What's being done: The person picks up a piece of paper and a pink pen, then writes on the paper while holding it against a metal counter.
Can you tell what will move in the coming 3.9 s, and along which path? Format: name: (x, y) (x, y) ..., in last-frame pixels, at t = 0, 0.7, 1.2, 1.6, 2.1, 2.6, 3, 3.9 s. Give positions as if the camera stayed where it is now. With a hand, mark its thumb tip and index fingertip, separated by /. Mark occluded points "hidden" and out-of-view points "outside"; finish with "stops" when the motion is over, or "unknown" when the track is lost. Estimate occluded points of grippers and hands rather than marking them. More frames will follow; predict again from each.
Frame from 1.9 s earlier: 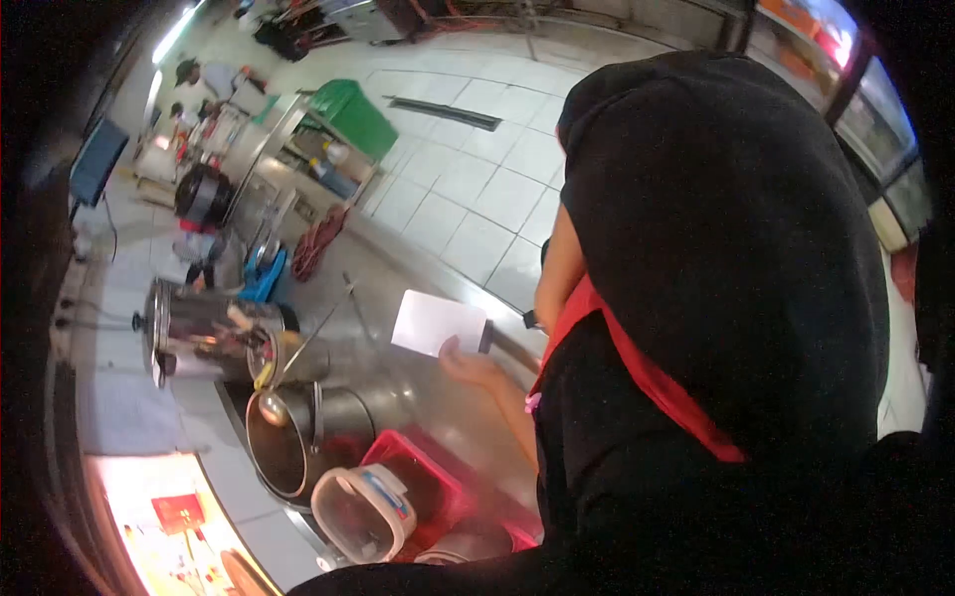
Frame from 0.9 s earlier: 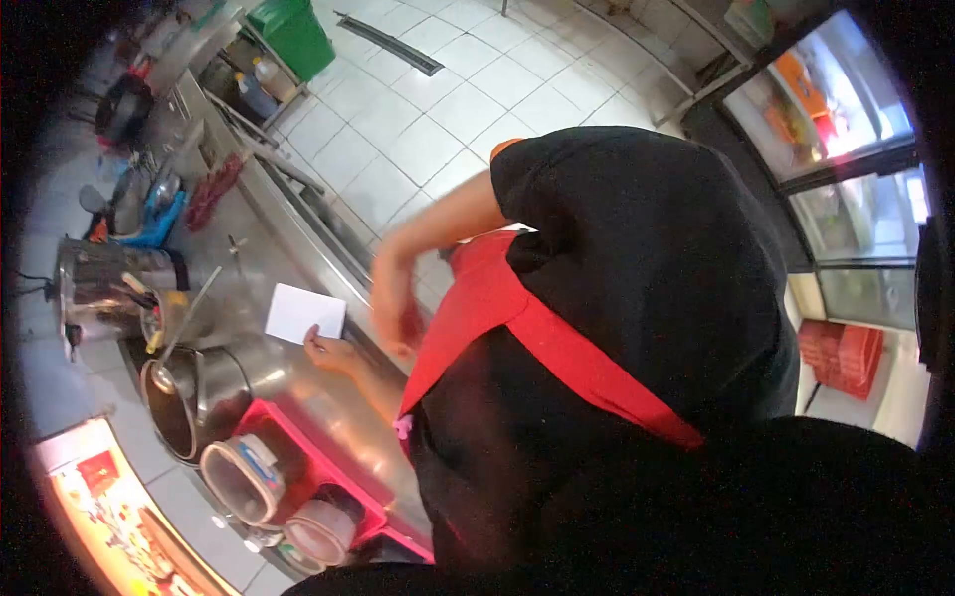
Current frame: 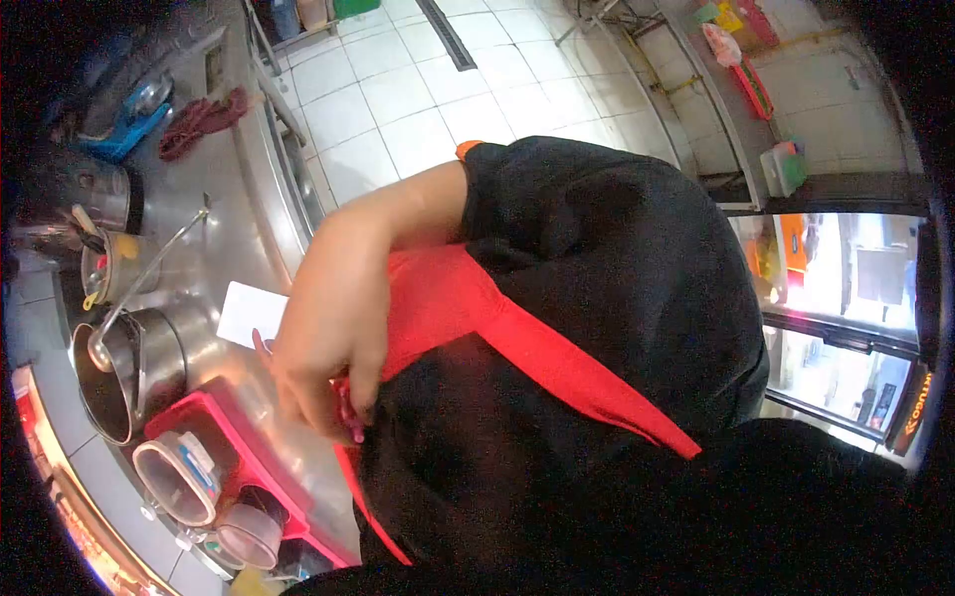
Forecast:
white sheet of paper: (254, 316) (222, 299) (201, 287) (201, 287) (220, 279) (213, 272) (203, 272) (217, 292)
pink pen: (348, 410) (158, 257) (181, 249) (191, 256) (190, 245) (228, 245) (238, 225) (210, 267)
left hand: (296, 322)/(291, 306) (222, 288)/(221, 264) (220, 286)/(247, 282) (309, 279)/(318, 280) (208, 276)/(179, 280) (192, 281)/(190, 277) (203, 298)/(199, 287) (203, 303)/(192, 289)
right hand: (371, 428)/(363, 432) (100, 199)/(111, 260) (163, 283)/(184, 290) (168, 294)/(182, 289) (167, 239)/(176, 235) (212, 244)/(217, 225) (205, 246)/(213, 242) (193, 306)/(195, 298)

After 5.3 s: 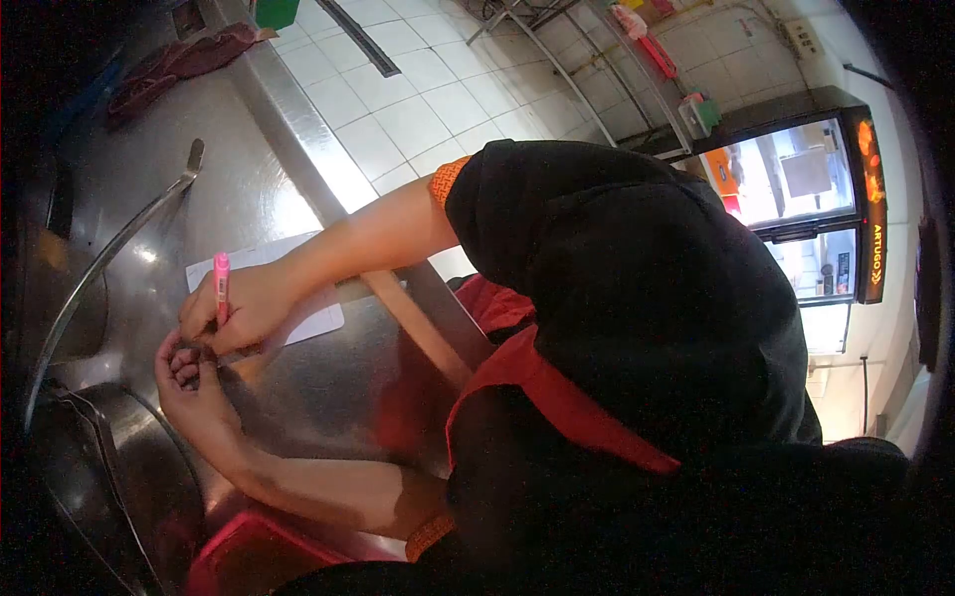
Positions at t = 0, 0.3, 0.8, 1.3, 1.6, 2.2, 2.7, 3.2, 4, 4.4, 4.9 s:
pink pen: (222, 294) (221, 297) (222, 292) (222, 294) (232, 258) (229, 294) stops
right hand: (219, 359)/(226, 345) (221, 357)/(225, 346) (219, 354)/(226, 343) (219, 355)/(227, 341) (191, 310)/(190, 300) (220, 354)/(215, 350) (219, 362)/(215, 355) (219, 367)/(211, 360) (222, 358)/(229, 346) stops

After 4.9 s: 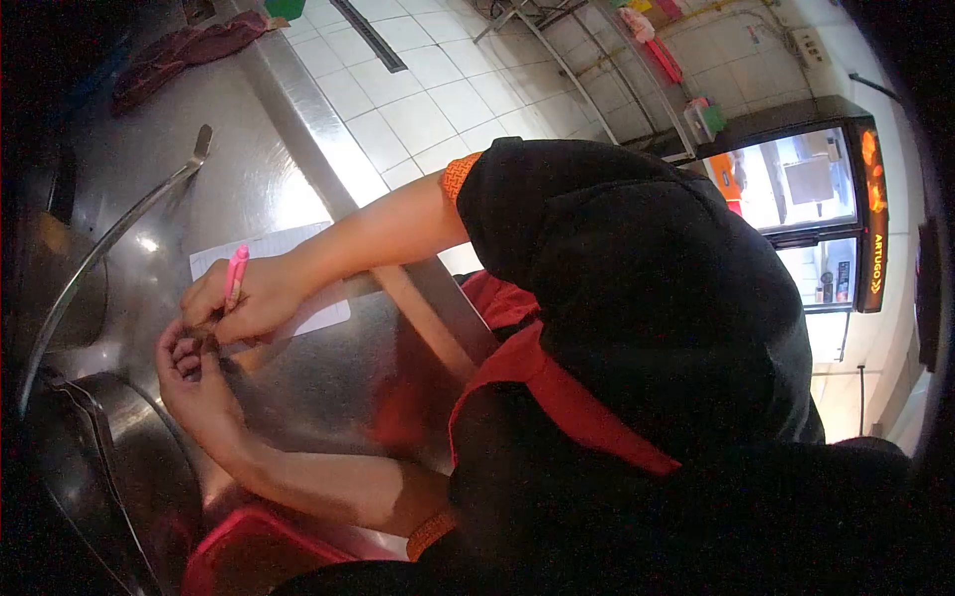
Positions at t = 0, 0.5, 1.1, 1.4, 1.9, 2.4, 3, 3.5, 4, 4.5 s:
pink pen: (234, 283) (235, 278) (236, 276) (238, 273) (237, 267) (236, 265) stops
right hand: (222, 346)/(231, 334) (219, 340)/(226, 327) (223, 336)/(231, 323) (226, 336)/(235, 322) (222, 325)/(229, 315) (222, 325)/(232, 313) (223, 323)/(232, 310) (218, 320)/(226, 302) stops

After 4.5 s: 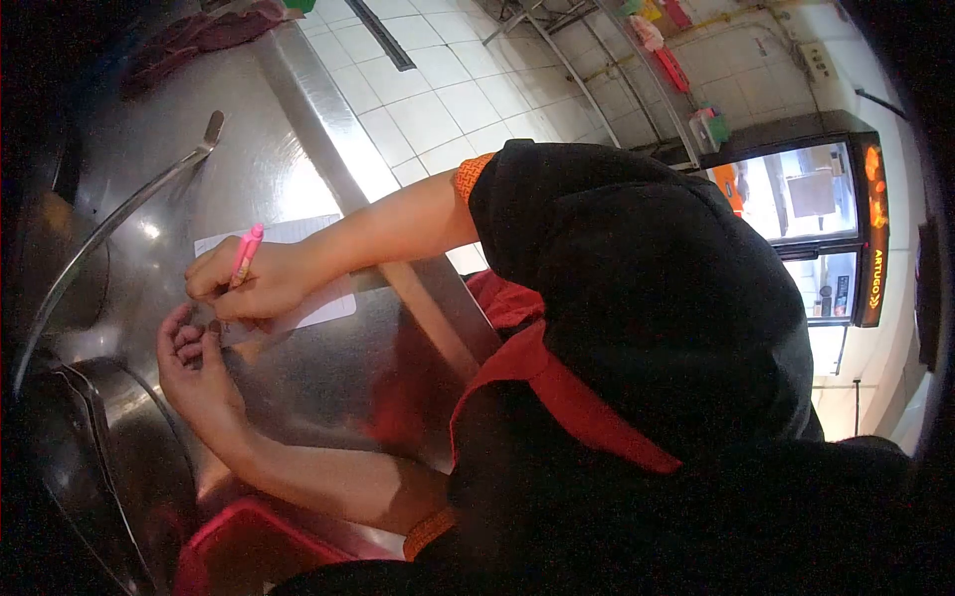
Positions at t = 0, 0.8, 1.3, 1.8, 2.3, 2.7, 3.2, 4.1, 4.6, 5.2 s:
pink pen: (245, 259) (253, 202) (258, 231) (252, 268) (249, 259) (244, 265) (236, 266) (240, 267) (244, 267) (256, 271)
right hand: (222, 318)/(233, 303) (211, 278)/(225, 271) (211, 271)/(214, 256) (238, 337)/(240, 314) (226, 322)/(227, 306) (231, 336)/(241, 321) (230, 335)/(242, 317) (231, 335)/(238, 324) (235, 339)/(245, 326) (239, 340)/(247, 323)

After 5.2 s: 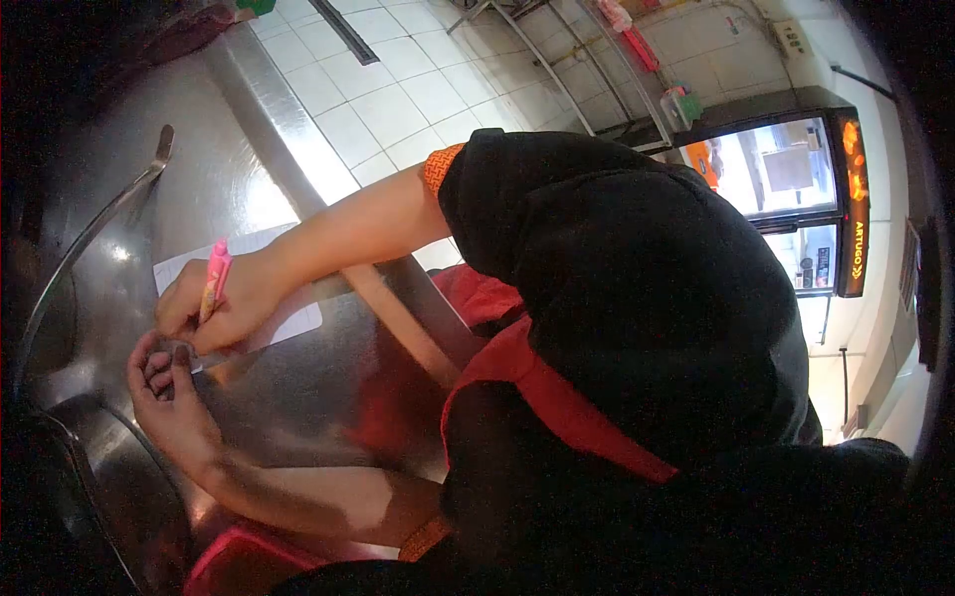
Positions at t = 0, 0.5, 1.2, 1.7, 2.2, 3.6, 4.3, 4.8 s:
right hand: (203, 354)/(209, 336) (195, 356)/(190, 352) (202, 348)/(206, 333) (194, 351)/(188, 348) (197, 349)/(197, 346) (204, 345)/(209, 324) stops

